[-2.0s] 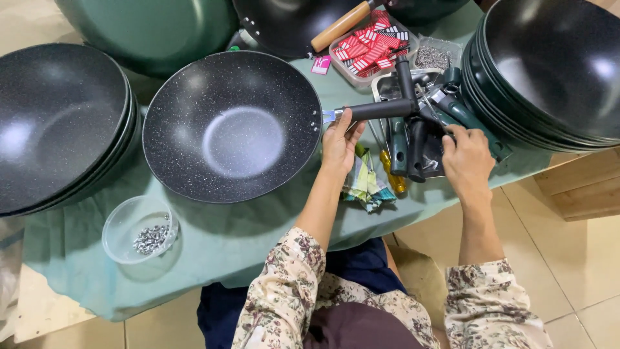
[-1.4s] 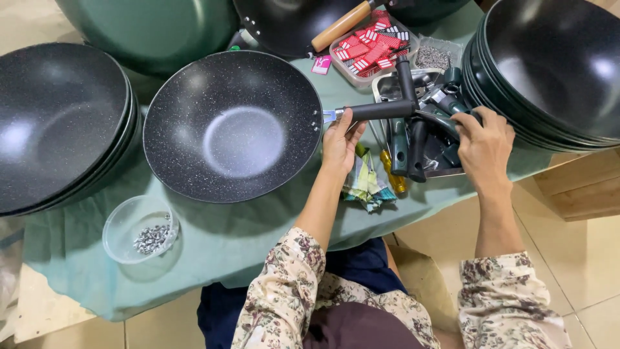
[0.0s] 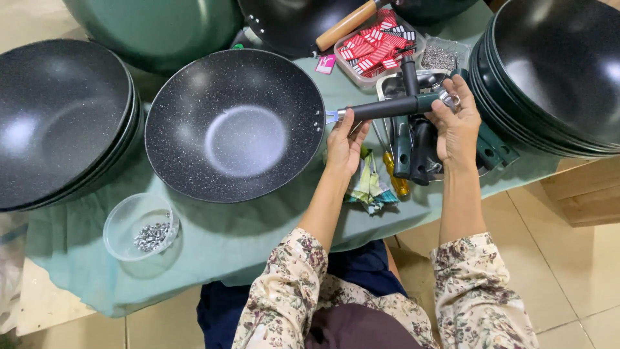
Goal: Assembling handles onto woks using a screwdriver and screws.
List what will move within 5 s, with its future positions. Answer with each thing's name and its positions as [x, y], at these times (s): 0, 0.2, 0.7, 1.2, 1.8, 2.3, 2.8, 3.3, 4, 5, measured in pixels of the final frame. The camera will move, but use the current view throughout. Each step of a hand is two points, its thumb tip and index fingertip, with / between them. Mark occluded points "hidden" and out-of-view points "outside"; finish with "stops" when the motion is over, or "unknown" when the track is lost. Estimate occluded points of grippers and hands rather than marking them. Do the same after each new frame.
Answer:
dark green handle end cap: [428, 102] [423, 110] [423, 114] [426, 109] [424, 110] stops
metal hanging loop screw: [450, 100] [447, 111] [452, 114] [443, 112] [441, 108] [442, 107] [440, 111] [442, 109] stops
left hand: [349, 110]/[353, 113] [354, 114]/[354, 115] [396, 106]/[398, 105] [394, 102]/[396, 107] stops
right hand: [435, 102]/[459, 78] [431, 105]/[449, 87] [433, 98]/[438, 99] [448, 112]/[450, 102] [445, 104]/[447, 95] [439, 112]/[447, 92] [439, 98]/[441, 97] [440, 97]/[444, 91] [435, 92]/[435, 109] [440, 106]/[438, 96]

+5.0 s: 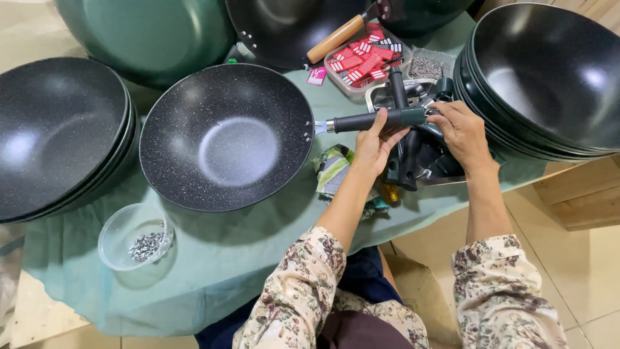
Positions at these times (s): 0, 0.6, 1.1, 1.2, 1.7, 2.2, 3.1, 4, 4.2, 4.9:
right hand: [430, 114]/[429, 104] [423, 101]/[428, 119] [429, 111]/[425, 118] [430, 108]/[429, 122] [425, 116]/[426, 103] [422, 103]/[427, 121] [423, 121]/[421, 103] [417, 111]/[424, 125] [415, 109]/[427, 122] [423, 115]/[420, 115]

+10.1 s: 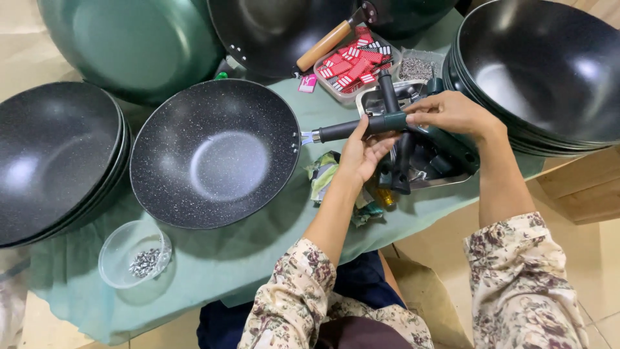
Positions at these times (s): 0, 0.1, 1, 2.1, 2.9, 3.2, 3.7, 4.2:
black speckled wok: [215, 153] [220, 135] stops
black handle grip: [352, 129] [357, 111] stops
dark green handle end cap: [394, 121] [397, 101] stops
metal hanging loop screw: [412, 119] [415, 98] stops
red striped tag: hidden hidden [356, 70] [358, 55] [354, 61] [355, 60] [358, 67] [341, 105]
left hand: [366, 114]/[378, 127] [378, 124]/[386, 139] [347, 66]/[349, 61] [361, 36]/[360, 49] [354, 45]/[355, 56] [353, 47]/[355, 59] [355, 58]/[356, 69] [331, 89]/[350, 92]
right hand: [409, 121]/[405, 114] [401, 105]/[397, 101] [362, 70]/[361, 62] [411, 57]/[412, 58] [419, 60]/[417, 66] [419, 57]/[418, 65] [418, 68]/[420, 62] [384, 50]/[380, 28]

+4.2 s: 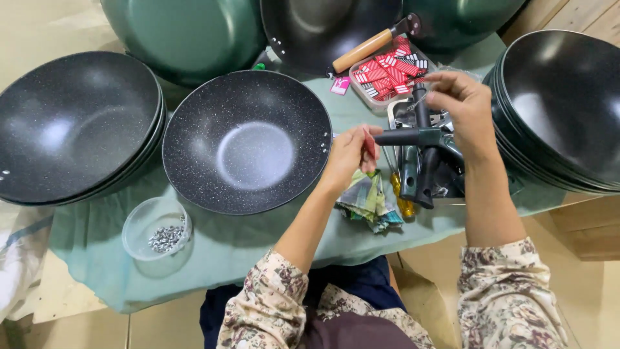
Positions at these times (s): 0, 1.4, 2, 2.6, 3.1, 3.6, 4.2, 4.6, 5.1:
red striped tag: [370, 144] [345, 247] [343, 243] [329, 230] [345, 240] [346, 245] [349, 233] [353, 239] [349, 221]
small metal ball chain: hidden [353, 215] [352, 223] [349, 217] [351, 231] [340, 233] [351, 231] [354, 236] [352, 222]
left hand: [363, 127]/[381, 132] [350, 226]/[356, 218] [347, 221]/[350, 225] [324, 216]/[342, 207] [338, 225]/[350, 224] [338, 224]/[353, 226] [347, 234]/[350, 225] [349, 240]/[351, 230] [349, 223]/[346, 222]
right hand: [425, 98]/[425, 76] [357, 214]/[357, 197] [353, 227]/[347, 217] [356, 218]/[352, 215] [354, 230]/[356, 226] [344, 234]/[346, 229] [351, 231]/[353, 229] [353, 235]/[354, 233] [360, 226]/[356, 219]

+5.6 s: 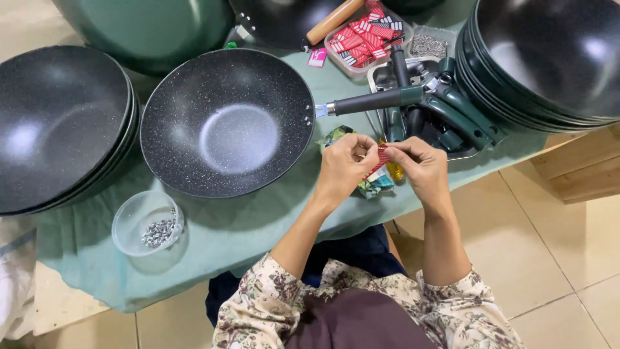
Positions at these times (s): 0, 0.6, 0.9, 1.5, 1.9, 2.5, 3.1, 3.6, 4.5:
red striped tag: [379, 160] [406, 131] [410, 124] [409, 121] [407, 101] hidden hidden [411, 102] [417, 124]
small metal ball chain: [382, 145] [416, 118] [424, 104] [421, 92] [415, 95] [418, 94] stops
left hand: [377, 147]/[374, 148] [391, 118]/[391, 118] [405, 120]/[400, 120] [408, 106]/[403, 105] [408, 103]/[404, 101] [407, 101]/[404, 98] [407, 100]/[404, 96] [402, 99]/[399, 96] [415, 81]/[418, 82]
right hand: [386, 149]/[384, 146] [429, 120]/[427, 115] [430, 102]/[437, 91] [425, 89]/[424, 81] [422, 92]/[421, 85] [424, 93]/[417, 86] [419, 94]/[429, 78] [418, 88]/[413, 81] [426, 94]/[438, 67]

